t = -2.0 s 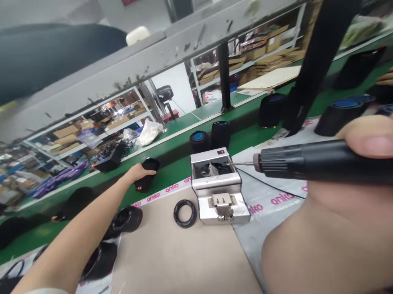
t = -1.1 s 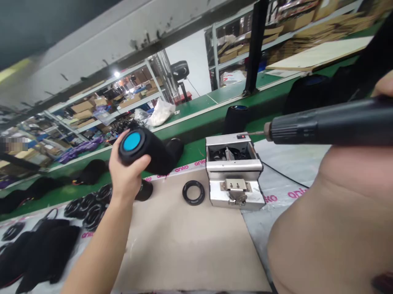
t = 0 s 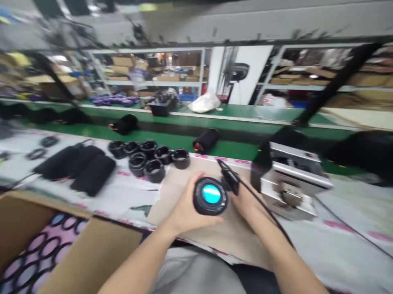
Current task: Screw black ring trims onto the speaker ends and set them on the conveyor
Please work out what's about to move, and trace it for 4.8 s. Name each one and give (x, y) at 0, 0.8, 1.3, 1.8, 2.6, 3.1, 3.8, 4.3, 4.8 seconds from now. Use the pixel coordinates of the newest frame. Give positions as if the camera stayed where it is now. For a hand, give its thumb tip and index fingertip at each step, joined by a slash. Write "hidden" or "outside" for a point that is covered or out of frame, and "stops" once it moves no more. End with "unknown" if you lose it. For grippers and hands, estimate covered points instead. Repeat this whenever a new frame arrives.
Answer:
black electric screwdriver: (230, 177) (280, 205) (236, 203) (238, 206) (263, 201) (269, 207) (256, 193) (245, 192) (239, 195)
black cylindrical speaker: (211, 196) (203, 195) (202, 196) (204, 198) (212, 202) (227, 203) (227, 200) (225, 201) (223, 202)
black ring trim: (232, 182) (232, 182) (224, 208) (230, 211) (244, 199) (225, 203) (223, 199) (221, 200) (219, 201)
left hand: (224, 221)/(204, 173) (210, 211)/(198, 174) (212, 216)/(199, 175) (214, 220)/(199, 177) (225, 226)/(210, 181) (244, 236)/(215, 171) (245, 232)/(219, 170) (244, 232)/(219, 170) (242, 234)/(221, 176)
right hand: (230, 189)/(230, 178) (269, 216)/(269, 200) (250, 217)/(236, 200) (241, 216)/(234, 197) (253, 211)/(250, 196) (247, 219)/(244, 199) (236, 214)/(238, 183) (234, 216)/(230, 185) (238, 217)/(231, 193)

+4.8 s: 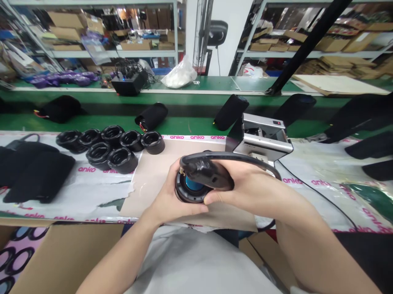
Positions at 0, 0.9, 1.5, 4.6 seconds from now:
black electric screwdriver: (209, 174) outside (349, 122) hidden
black cylindrical speaker: (192, 185) (197, 184) (225, 184) (225, 182)
black ring trim: (193, 182) (205, 182) (241, 181) (239, 182)
left hand: (210, 213)/(190, 157) (209, 200)/(194, 163) (238, 204)/(225, 163) (236, 200)/(223, 163)

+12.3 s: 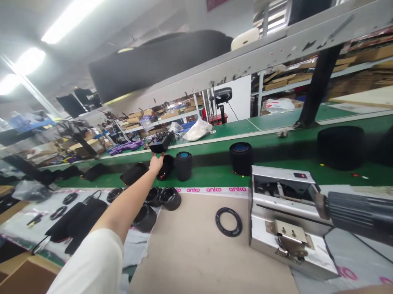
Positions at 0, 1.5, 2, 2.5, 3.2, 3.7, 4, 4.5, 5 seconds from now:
black electric screwdriver: hidden hidden (231, 219) (219, 230) (264, 250) (218, 240) (227, 248) (228, 254) (205, 262)
black cylindrical speaker: (183, 165) (205, 241) (196, 244) (193, 243) (176, 249) (183, 249) (191, 250) (194, 253) (184, 253)
black ring trim: (228, 221) (228, 221) (228, 221) (220, 239) (221, 242) (222, 242) (223, 243) (193, 244) (168, 246)

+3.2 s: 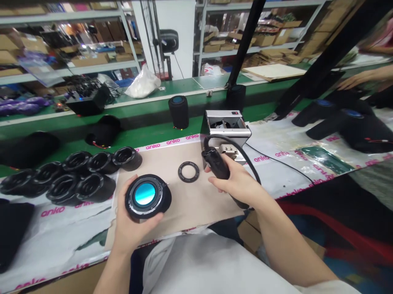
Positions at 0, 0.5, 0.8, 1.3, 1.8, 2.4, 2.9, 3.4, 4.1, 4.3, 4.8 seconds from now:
black electric screwdriver: (217, 163) (184, 173) (191, 176) (200, 171) (185, 182) (198, 167) (187, 176) (188, 174) (187, 176) (182, 180) (177, 189)
black cylindrical speaker: (147, 197) (154, 193) (161, 191) (165, 191) (156, 196) (172, 191) (173, 194) (172, 193) (173, 195) (172, 195) (169, 200)
black ring trim: (189, 171) (189, 172) (189, 173) (173, 175) (149, 186) (159, 190) (159, 196) (157, 196) (157, 198) (157, 199) (156, 203)
left hand: (162, 208)/(133, 179) (165, 206)/(134, 179) (169, 203)/(135, 178) (161, 215)/(143, 178) (172, 209)/(119, 189) (174, 222)/(153, 184) (174, 222)/(140, 177) (178, 221)/(140, 175) (178, 222)/(145, 175) (179, 221)/(146, 175) (179, 222)/(142, 176)
right hand: (212, 178)/(208, 167) (194, 181)/(185, 173) (202, 183)/(190, 175) (184, 187)/(186, 173) (163, 201)/(166, 186) (177, 196)/(174, 169) (172, 210)/(165, 173) (169, 208)/(167, 168) (172, 214)/(158, 174) (168, 216)/(160, 178) (170, 212)/(161, 181)

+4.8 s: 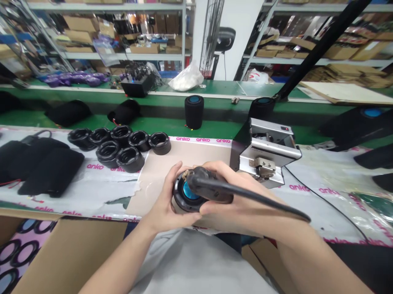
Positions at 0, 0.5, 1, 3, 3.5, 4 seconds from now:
black electric screwdriver: (210, 185) (207, 182) (299, 170) hidden hidden outside
black cylindrical speaker: (189, 193) (190, 193) (191, 191) (233, 187) stops
black ring trim: (190, 191) (191, 192) (191, 189) (234, 185) stops
left hand: (201, 216)/(179, 162) (204, 218)/(178, 161) (204, 206)/(187, 170) (247, 206)/(231, 167) stops
right hand: (199, 204)/(196, 173) (204, 206)/(195, 176) (276, 175)/(269, 152) unknown

